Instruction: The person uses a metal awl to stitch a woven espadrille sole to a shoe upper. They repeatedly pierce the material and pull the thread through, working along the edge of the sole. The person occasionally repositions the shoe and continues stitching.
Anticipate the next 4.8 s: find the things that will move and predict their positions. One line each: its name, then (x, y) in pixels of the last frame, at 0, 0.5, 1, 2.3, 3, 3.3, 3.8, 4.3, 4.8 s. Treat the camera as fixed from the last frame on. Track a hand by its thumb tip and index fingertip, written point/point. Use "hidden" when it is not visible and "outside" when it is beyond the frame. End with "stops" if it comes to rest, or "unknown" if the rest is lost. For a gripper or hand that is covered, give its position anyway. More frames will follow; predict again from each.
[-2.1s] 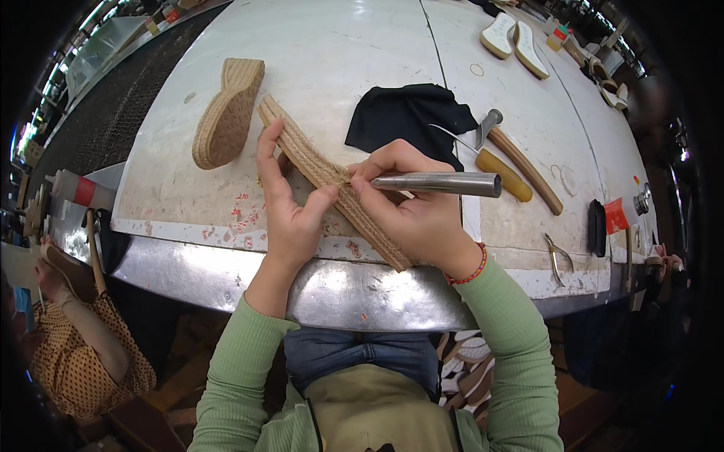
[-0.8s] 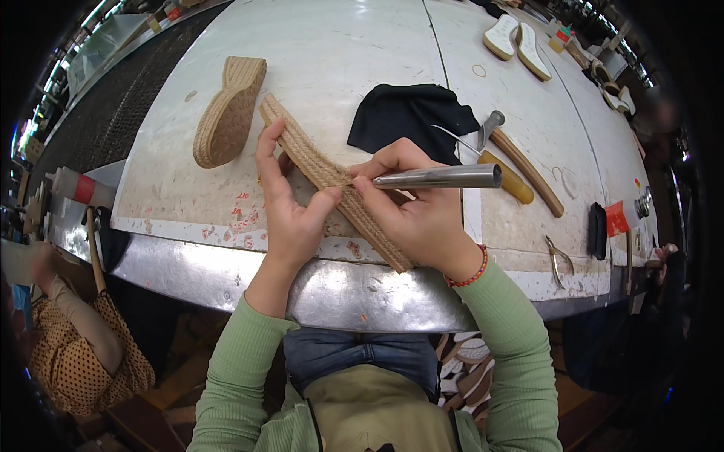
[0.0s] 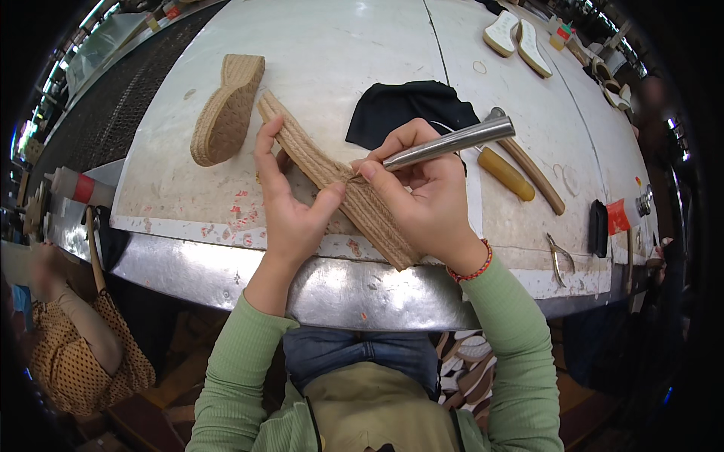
woven jute wedge sole: (335, 177) (336, 177) (349, 189) (347, 190) (344, 187) (347, 191) (353, 195) (341, 185) (333, 181)
metal awl with steel tube handle: (436, 146) (429, 139) (422, 121) (425, 119) (429, 123) (422, 126) (434, 126) (429, 124) (414, 154)
left hand: (337, 184)/(279, 118) (339, 183)/(280, 117) (339, 182)/(277, 116) (334, 177)/(271, 116) (321, 171)/(271, 115) (335, 184)/(277, 117) (348, 176)/(279, 119) (321, 188)/(276, 122) (326, 196)/(283, 122)
right hand: (368, 164)/(379, 160) (359, 167)/(376, 156) (361, 158)/(377, 137) (369, 140)/(385, 126) (369, 147)/(384, 134) (362, 159)/(377, 144) (386, 135)/(396, 126) (377, 144)/(390, 132) (349, 187)/(359, 173)

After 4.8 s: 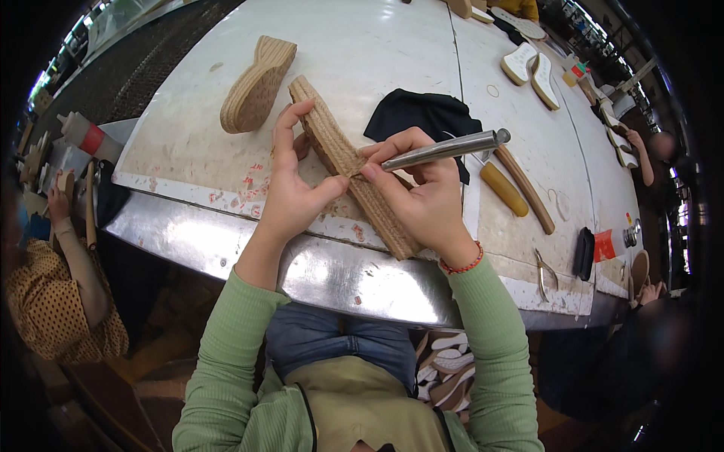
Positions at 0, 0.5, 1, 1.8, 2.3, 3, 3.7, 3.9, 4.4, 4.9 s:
metal awl with steel tube handle: (428, 153) (432, 147) (428, 153) (425, 135) (422, 143) (425, 140) (425, 151) (425, 155) (427, 154) (431, 161)
right hand: (365, 173)/(376, 162) (375, 161)/(386, 158) (365, 167)/(378, 164) (367, 158)/(384, 151) (361, 164)/(376, 152) (364, 162)/(379, 151) (361, 171)/(378, 163) stops

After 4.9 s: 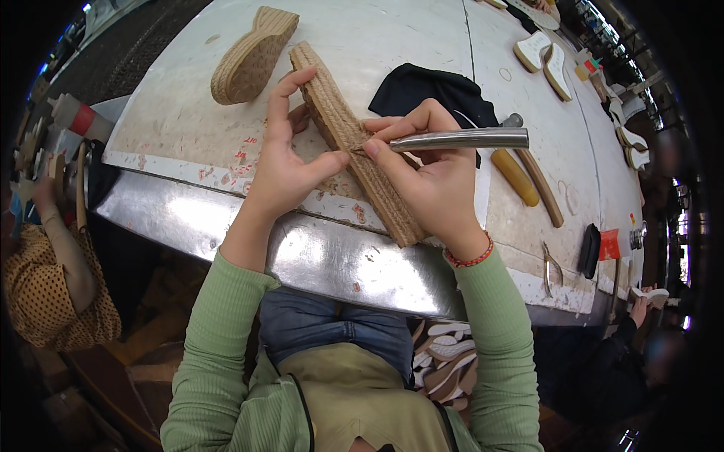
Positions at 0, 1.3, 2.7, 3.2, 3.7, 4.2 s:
metal awl with steel tube handle: (443, 140) (388, 61) (345, 59) (439, 110) (440, 114) (434, 101)
right hand: (365, 147)/(389, 139) (356, 114)/(365, 95) (333, 104)/(352, 83) (368, 131)/(383, 120) (366, 132)/(384, 121) (363, 126)/(385, 114)

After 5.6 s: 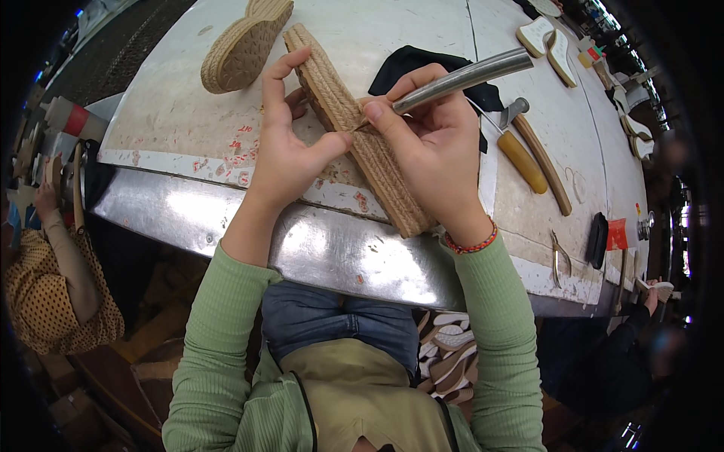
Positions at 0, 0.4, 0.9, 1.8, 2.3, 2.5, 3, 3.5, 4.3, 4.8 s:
woven jute wedge sole: (354, 129) (356, 132) (356, 131) (360, 133) (365, 139) (366, 139) (362, 134) (351, 127) stops
metal awl with steel tube handle: (446, 84) (449, 81) (443, 84) (451, 85) (460, 89) (465, 91) (460, 91) (449, 99) (446, 94) (446, 93)
left hand: (346, 136)/(306, 54) (345, 133)/(306, 54) (349, 138)/(307, 53) (351, 132)/(310, 56) (356, 131)/(306, 54) (357, 130)/(306, 54) (348, 127)/(304, 56) (328, 118)/(303, 60) (332, 113)/(304, 53) (333, 112)/(303, 53)
right hand: (371, 107)/(390, 98) (375, 102)/(394, 91) (362, 109)/(386, 97) (370, 103)/(391, 97) (390, 93)/(410, 87) (393, 92)/(412, 87) (390, 93)/(407, 89) (367, 96)/(391, 90) stops

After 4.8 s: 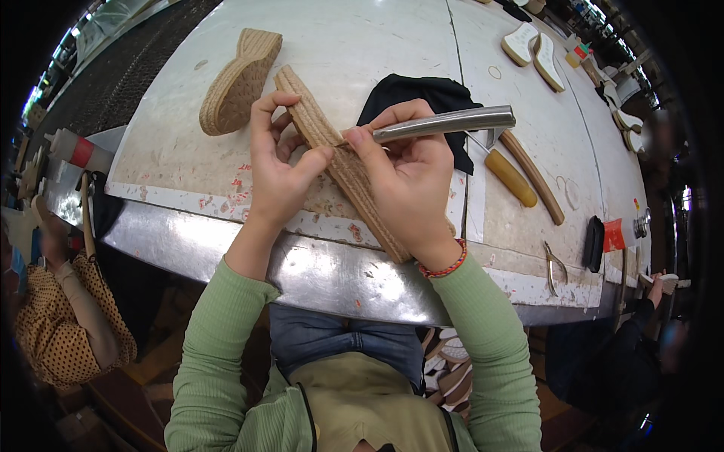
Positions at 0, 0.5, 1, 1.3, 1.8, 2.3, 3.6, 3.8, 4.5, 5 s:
metal awl with steel tube handle: (428, 125) (427, 133) (430, 134) (431, 139) (427, 124) (421, 109) (445, 151) (436, 142) (437, 140) (421, 170)
right hand: (353, 133)/(372, 128) (348, 135)/(366, 135) (352, 135)/(372, 130) (349, 136)/(370, 132) (349, 131)/(371, 132) (349, 129)/(367, 127) (367, 136)/(385, 139) (362, 129)/(382, 131) (359, 129)/(379, 135) (345, 147)/(356, 147)

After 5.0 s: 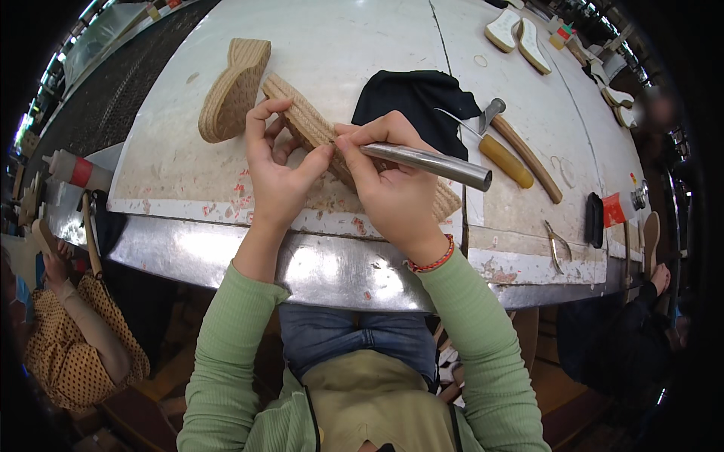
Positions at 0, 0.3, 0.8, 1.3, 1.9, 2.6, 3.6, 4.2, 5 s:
metal awl with steel tube handle: (416, 159) (413, 152) (420, 125) (422, 129) (398, 73) (385, 161) (415, 130) (415, 111) (421, 125)
right hand: (341, 144)/(351, 143) (339, 136)/(351, 140) (348, 124)/(367, 125) (351, 125)/(369, 131) (340, 112)/(354, 106) (335, 139)/(348, 140) (339, 132)/(354, 134) (352, 124)/(364, 121) (350, 127)/(365, 130)

